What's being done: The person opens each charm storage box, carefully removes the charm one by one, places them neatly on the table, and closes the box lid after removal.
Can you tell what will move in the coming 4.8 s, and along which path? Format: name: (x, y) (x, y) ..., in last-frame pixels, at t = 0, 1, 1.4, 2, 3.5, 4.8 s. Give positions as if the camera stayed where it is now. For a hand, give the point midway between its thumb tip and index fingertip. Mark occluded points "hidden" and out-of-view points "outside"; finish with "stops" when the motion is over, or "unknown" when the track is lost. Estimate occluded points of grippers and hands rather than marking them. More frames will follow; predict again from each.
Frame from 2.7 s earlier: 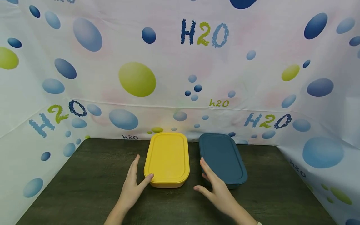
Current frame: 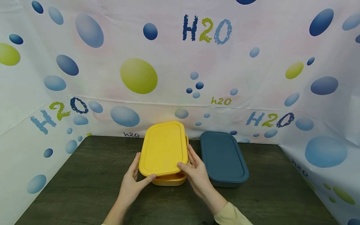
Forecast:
yellow box lid: (164, 149) (149, 147) (143, 149) (131, 149) (102, 156) (103, 169)
left hand: (146, 162) (144, 168) (151, 169) (136, 163) (78, 171) (110, 195)
right hand: (183, 154) (166, 150) (160, 151) (144, 149) (124, 171) (117, 174)

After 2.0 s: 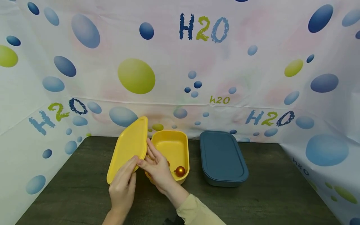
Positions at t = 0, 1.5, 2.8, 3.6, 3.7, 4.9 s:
yellow box lid: (129, 149) (100, 156) (102, 169) (92, 168) (91, 168) (89, 166)
left hand: (134, 163) (76, 171) (109, 195) (100, 191) (98, 191) (98, 184)
right hand: (142, 149) (122, 171) (116, 175) (107, 177) (105, 178) (109, 171)

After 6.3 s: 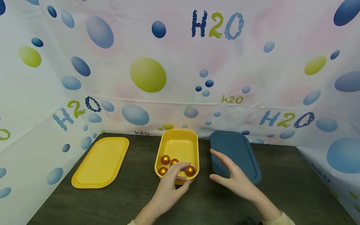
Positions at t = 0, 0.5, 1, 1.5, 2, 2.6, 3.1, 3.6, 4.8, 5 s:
dark blue box lid: (235, 156) (235, 156) (235, 156) (234, 157) (234, 158) (234, 156) (232, 153) (230, 149) (212, 145) (208, 145)
left hand: (192, 173) (211, 169) (219, 167) (220, 167) unknown
right hand: (210, 163) (236, 158) (255, 155) (254, 160) (253, 159) (254, 157) (253, 153) (252, 149) (235, 144) (231, 144)

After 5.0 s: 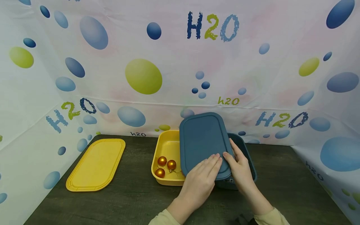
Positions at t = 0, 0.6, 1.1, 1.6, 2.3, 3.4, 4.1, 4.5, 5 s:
dark blue box lid: (205, 146) (199, 147) (202, 144) (201, 141) (188, 141) (179, 150) (161, 159) (151, 156) (145, 158)
left hand: (218, 168) (218, 168) (210, 165) (197, 160) (179, 154) (170, 163) (165, 191) (156, 189) (149, 185)
right hand: (227, 145) (222, 143) (212, 152) (199, 159) (202, 159) (201, 160) (182, 162) (169, 157) (157, 153)

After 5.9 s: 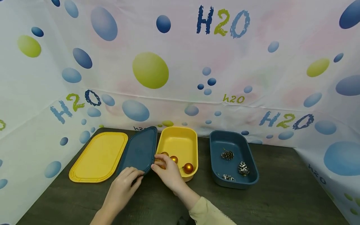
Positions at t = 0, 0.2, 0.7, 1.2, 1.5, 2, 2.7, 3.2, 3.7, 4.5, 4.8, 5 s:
gold ball ornament: (162, 168) (162, 168) (162, 168) (162, 168) (162, 168) (162, 168) (162, 168) (161, 167) (161, 168) (163, 170) (161, 187) (160, 189)
left hand: (143, 178) (141, 179) (138, 180) (139, 182) (141, 183) (141, 185) (152, 166) (158, 165) stops
right hand: (152, 161) (149, 165) (148, 170) (146, 177) (147, 180) (147, 181) (157, 166) (159, 167) (161, 169) (163, 171) (160, 188) (159, 190)

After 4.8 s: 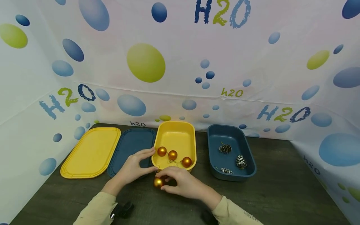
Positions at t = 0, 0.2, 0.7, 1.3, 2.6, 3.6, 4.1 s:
gold ball ornament: (173, 155) (173, 155) (173, 155) (173, 155) (172, 155) (170, 155) (169, 172)
right hand: (158, 183) (157, 186) (157, 187) (156, 185) (170, 156) (169, 156) (169, 174)

